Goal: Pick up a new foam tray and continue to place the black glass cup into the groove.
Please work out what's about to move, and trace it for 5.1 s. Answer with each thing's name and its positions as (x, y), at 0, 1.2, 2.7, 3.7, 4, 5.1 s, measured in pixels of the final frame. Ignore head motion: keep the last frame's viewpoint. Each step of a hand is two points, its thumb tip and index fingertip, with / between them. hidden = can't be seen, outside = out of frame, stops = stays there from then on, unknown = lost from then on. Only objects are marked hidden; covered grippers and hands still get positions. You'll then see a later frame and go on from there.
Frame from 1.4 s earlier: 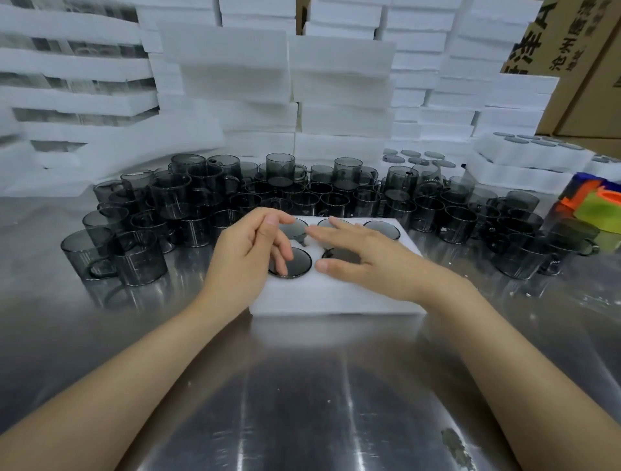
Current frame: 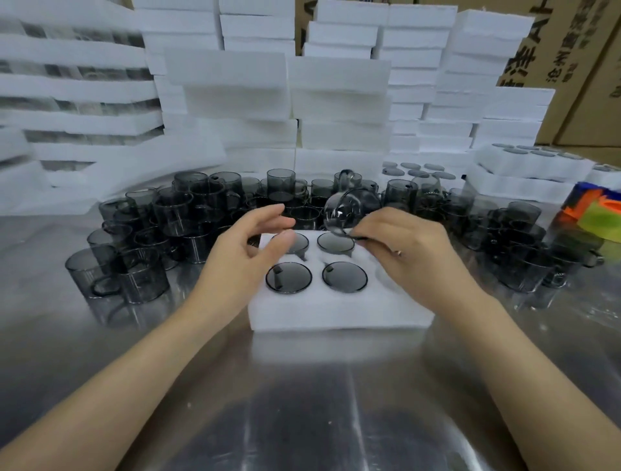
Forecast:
black glass cup: (351, 211) (299, 254) (334, 226) (404, 254) (400, 264) (399, 278)
left hand: (292, 230)/(288, 201) (287, 251)/(305, 218) (305, 242)/(297, 196) (277, 217)/(294, 234) (272, 218)/(295, 242) (273, 254)/(246, 291)
right hand: (362, 236)/(352, 230) (311, 268)/(314, 217) (318, 257)/(329, 204) (402, 262)/(382, 232) (398, 273)/(381, 240) (400, 266)/(394, 223)

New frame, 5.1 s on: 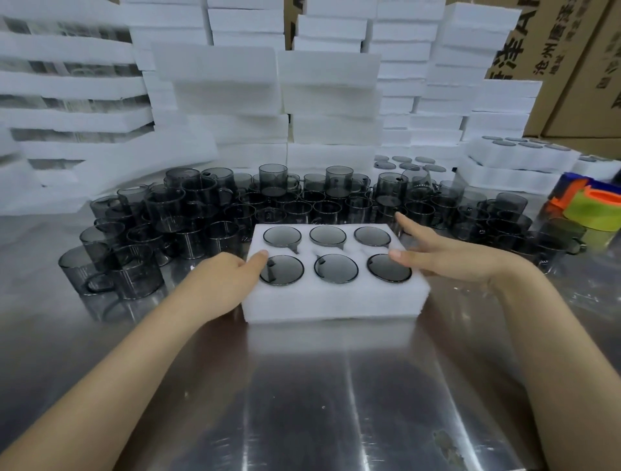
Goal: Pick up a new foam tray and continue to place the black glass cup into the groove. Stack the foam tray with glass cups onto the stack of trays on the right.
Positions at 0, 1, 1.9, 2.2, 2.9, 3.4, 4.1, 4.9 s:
white foam tray: (335, 272) (317, 216) (322, 218) (409, 148) (414, 141) (407, 150) (422, 151) (422, 151)
black glass cup: (389, 268) (378, 246) (386, 188) hidden hidden hidden hidden hidden
white foam tray: (147, 157) (147, 157) (147, 157) (147, 157) (147, 157) (147, 157) (148, 150) (149, 141)
left hand: (266, 248)/(241, 285) (263, 230)/(252, 187) (255, 210)/(261, 181) (303, 243)/(306, 217) (311, 270)/(326, 283) (308, 262)/(321, 277) (288, 259)/(307, 264) (161, 149)/(145, 142)
right hand: (389, 256)/(384, 215) (398, 219)/(396, 178) (348, 236)/(326, 214) (445, 184)/(458, 139) (428, 155)/(428, 127) (418, 159)/(418, 141) (331, 225)/(314, 224) (313, 263)/(298, 269)

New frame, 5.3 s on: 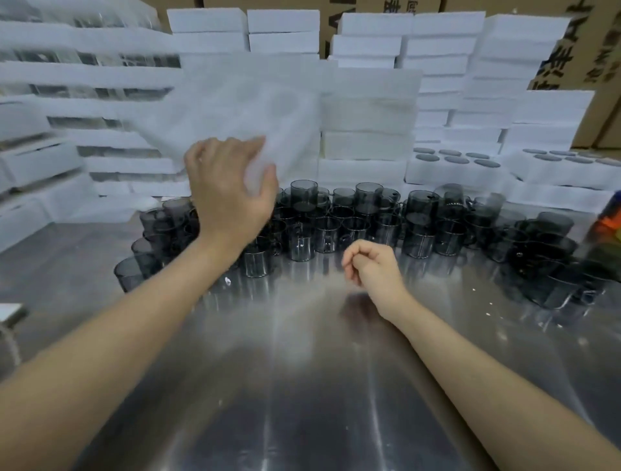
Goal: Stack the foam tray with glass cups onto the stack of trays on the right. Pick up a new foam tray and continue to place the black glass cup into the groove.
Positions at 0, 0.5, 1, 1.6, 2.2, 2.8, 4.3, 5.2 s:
white foam tray: (231, 121) (370, 287) (397, 323) (371, 299) (365, 303) (370, 302) (377, 299) (377, 299)
white foam tray: (260, 76) (260, 76) (260, 76) (308, 174) (251, 162) stops
black glass cup: (422, 207) (422, 207) (422, 207) (422, 207) (422, 207) (422, 207) (318, 245) (319, 265)
left hand: (265, 159)/(259, 139) (351, 328)/(370, 318) (351, 333)/(365, 317) (291, 209)/(290, 166) (154, 158)/(145, 129) (294, 258)/(315, 252) (285, 253)/(306, 239) (312, 267)/(336, 249)
right hand: (359, 266)/(343, 266) (416, 222)/(399, 221) (417, 248)/(411, 257) (410, 253)/(400, 244) (409, 253)/(395, 253) (441, 233)/(442, 202) (326, 260)/(319, 253) (321, 269)/(314, 278)

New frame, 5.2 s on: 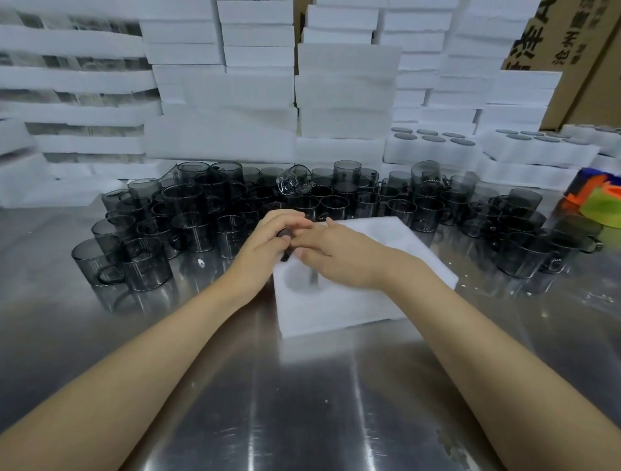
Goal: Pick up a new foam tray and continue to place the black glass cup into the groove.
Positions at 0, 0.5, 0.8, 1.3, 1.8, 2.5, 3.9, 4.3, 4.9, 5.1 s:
black glass cup: (400, 213) (400, 213) (400, 213) (400, 206) (339, 200) (327, 220) (343, 240) stops
left hand: (289, 244)/(313, 225) (293, 238)/(301, 213) (288, 244)/(304, 224) (287, 230)/(300, 236) (284, 229)/(297, 203) (299, 228)/(309, 206) (284, 224)/(303, 229) (284, 225)/(304, 231) stops
right hand: (299, 245)/(291, 255) (388, 198)/(366, 193) (419, 218)/(418, 216) (403, 222)/(406, 213) (345, 225)/(355, 209) (326, 248)/(330, 210) (338, 239)/(322, 236) (422, 189)/(407, 181) (420, 209)/(428, 217) (436, 197)/(437, 217)

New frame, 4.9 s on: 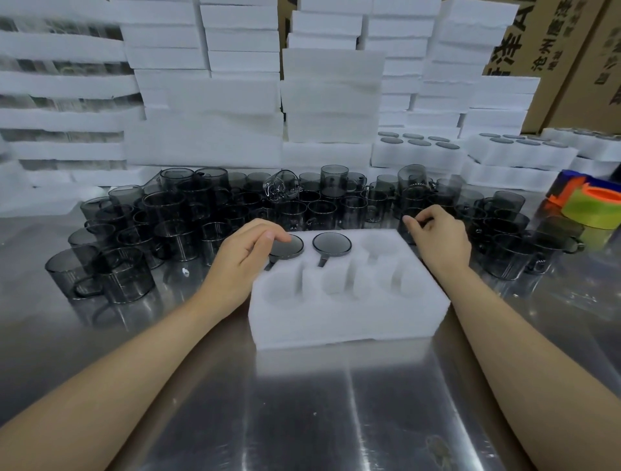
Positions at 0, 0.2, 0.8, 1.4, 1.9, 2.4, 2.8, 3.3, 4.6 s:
black glass cup: (413, 224) (411, 229) (415, 200) (305, 220) (295, 239) (300, 233) (344, 194) (308, 220) (397, 194)
left hand: (268, 232)/(289, 241) (268, 232)/(290, 242) (270, 233)/(289, 247) (310, 237)/(295, 218) (307, 238)/(294, 251) (305, 249)/(292, 247) (239, 231)/(227, 236) (276, 195)/(301, 197) (246, 216)/(263, 199)
right hand: (408, 213)/(416, 221) (423, 201)/(425, 220) (395, 219)/(417, 183) (314, 245)/(303, 191) (314, 248)/(287, 206) (327, 245)/(296, 202) (328, 216)/(339, 167) (292, 249)/(303, 186) (381, 175)/(394, 167)

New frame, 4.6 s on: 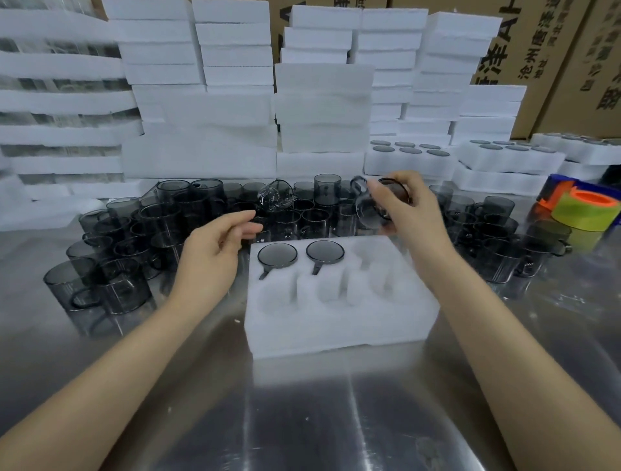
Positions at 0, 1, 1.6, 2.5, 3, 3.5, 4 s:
black glass cup: (380, 203) (369, 246) (373, 252) (365, 246) stops
black glass cup: hidden hidden (456, 227) (432, 233) (405, 194) (332, 216) (324, 212)
left hand: (240, 226)/(256, 209) (268, 254)/(285, 251) (259, 256)/(282, 258) (261, 255)/(285, 262) (263, 266)/(280, 277) (270, 265)/(287, 241) (261, 261)/(285, 249)
right hand: (369, 184)/(382, 176) (359, 229)/(342, 216) (353, 241)/(346, 226) (396, 259)/(401, 205) (384, 211)/(401, 169) (316, 241)/(328, 183) (328, 221)/(325, 203)

